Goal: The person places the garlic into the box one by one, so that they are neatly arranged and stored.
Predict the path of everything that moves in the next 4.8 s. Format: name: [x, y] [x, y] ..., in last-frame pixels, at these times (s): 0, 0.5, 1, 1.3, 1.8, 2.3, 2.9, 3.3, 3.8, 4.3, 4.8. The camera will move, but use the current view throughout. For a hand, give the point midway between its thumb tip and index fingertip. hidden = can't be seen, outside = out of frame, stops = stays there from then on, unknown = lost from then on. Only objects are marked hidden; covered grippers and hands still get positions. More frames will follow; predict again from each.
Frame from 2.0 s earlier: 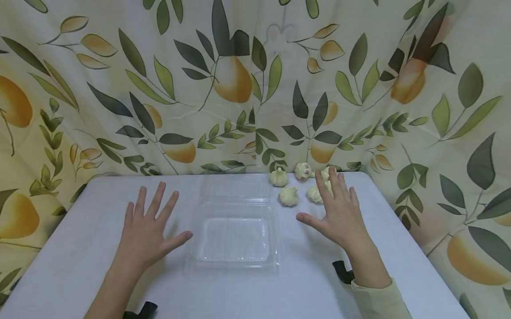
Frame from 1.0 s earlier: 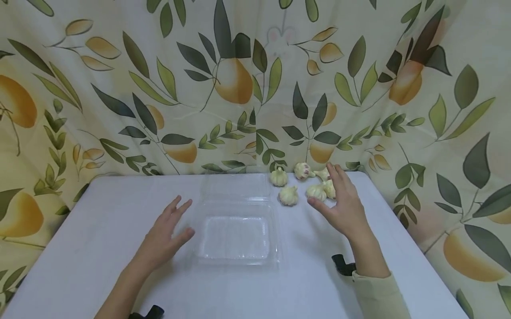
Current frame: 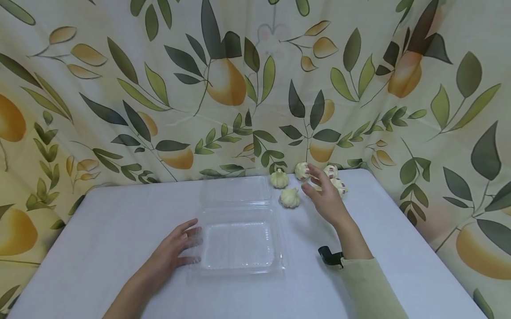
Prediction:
white garlic bulb: [290, 198] [290, 198] [290, 198] [290, 198] [287, 200] [282, 208] [283, 209] [283, 208] [285, 206] [287, 203] [286, 201]
right hand: [314, 172] [305, 182] [301, 188] [299, 191] [295, 198] [291, 203] [292, 202] [293, 201] [295, 199] [296, 194] [295, 193]

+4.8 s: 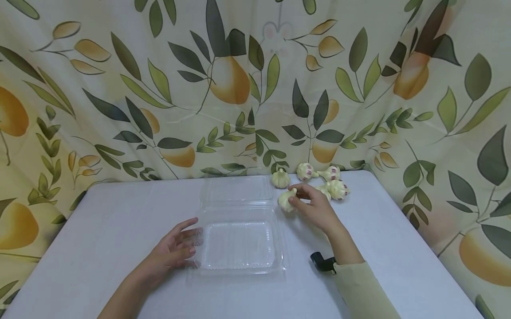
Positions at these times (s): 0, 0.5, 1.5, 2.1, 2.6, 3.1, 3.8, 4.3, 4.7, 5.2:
white garlic bulb: [287, 201] [287, 200] [283, 200] [281, 200] [278, 201] [276, 202] [272, 203] [268, 206] [264, 208] [259, 211]
right hand: [297, 194] [297, 192] [293, 192] [291, 192] [287, 193] [284, 195] [280, 196] [276, 198] [272, 201] [268, 205]

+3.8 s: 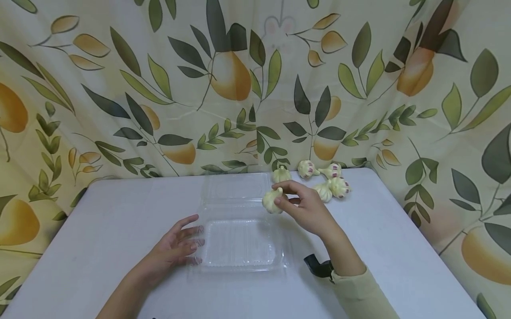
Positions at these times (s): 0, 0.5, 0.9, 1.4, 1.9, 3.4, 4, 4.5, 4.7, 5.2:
white garlic bulb: [273, 201] [269, 204] [265, 206] [260, 209] [252, 213] [233, 232] [224, 244] [218, 254] stops
right hand: [282, 194] [277, 196] [273, 199] [269, 203] [259, 207] [238, 226] [228, 239] [223, 248] stops

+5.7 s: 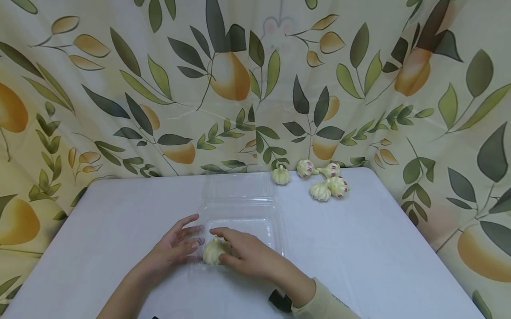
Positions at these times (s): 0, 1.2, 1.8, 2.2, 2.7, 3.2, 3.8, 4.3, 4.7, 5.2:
white garlic bulb: [320, 191] [320, 191] [320, 191] [320, 191] [320, 191] [315, 192] [310, 198] [312, 196] [311, 190] [308, 189]
right hand: [224, 243] [278, 190] [317, 175] [333, 174] [337, 179] [331, 184] [317, 196] [318, 195] [316, 189] [313, 186]

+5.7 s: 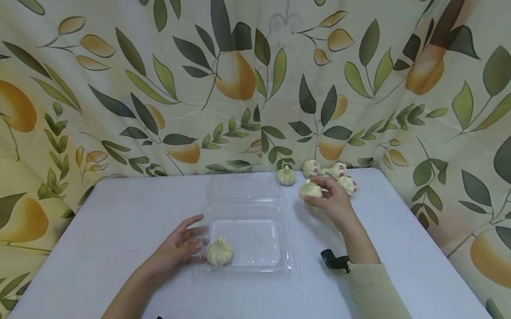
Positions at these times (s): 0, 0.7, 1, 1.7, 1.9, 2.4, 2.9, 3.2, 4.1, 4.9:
white garlic bulb: [311, 191] [303, 191] [302, 190] [297, 191] [296, 191] [294, 193] [291, 193] [290, 193] [282, 198] [255, 206]
right hand: [316, 188] [307, 188] [306, 187] [301, 188] [301, 189] [298, 190] [296, 191] [295, 192] [287, 196] [261, 206]

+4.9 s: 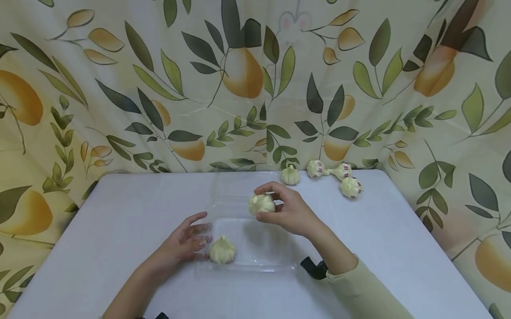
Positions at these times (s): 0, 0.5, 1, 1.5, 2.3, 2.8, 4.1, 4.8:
white garlic bulb: [261, 205] [261, 201] [247, 198] [235, 196] [230, 213] [228, 220] [228, 229] [228, 229]
right hand: [266, 205] [265, 202] [251, 198] [239, 196] [236, 213] [233, 221] [239, 214] [270, 198]

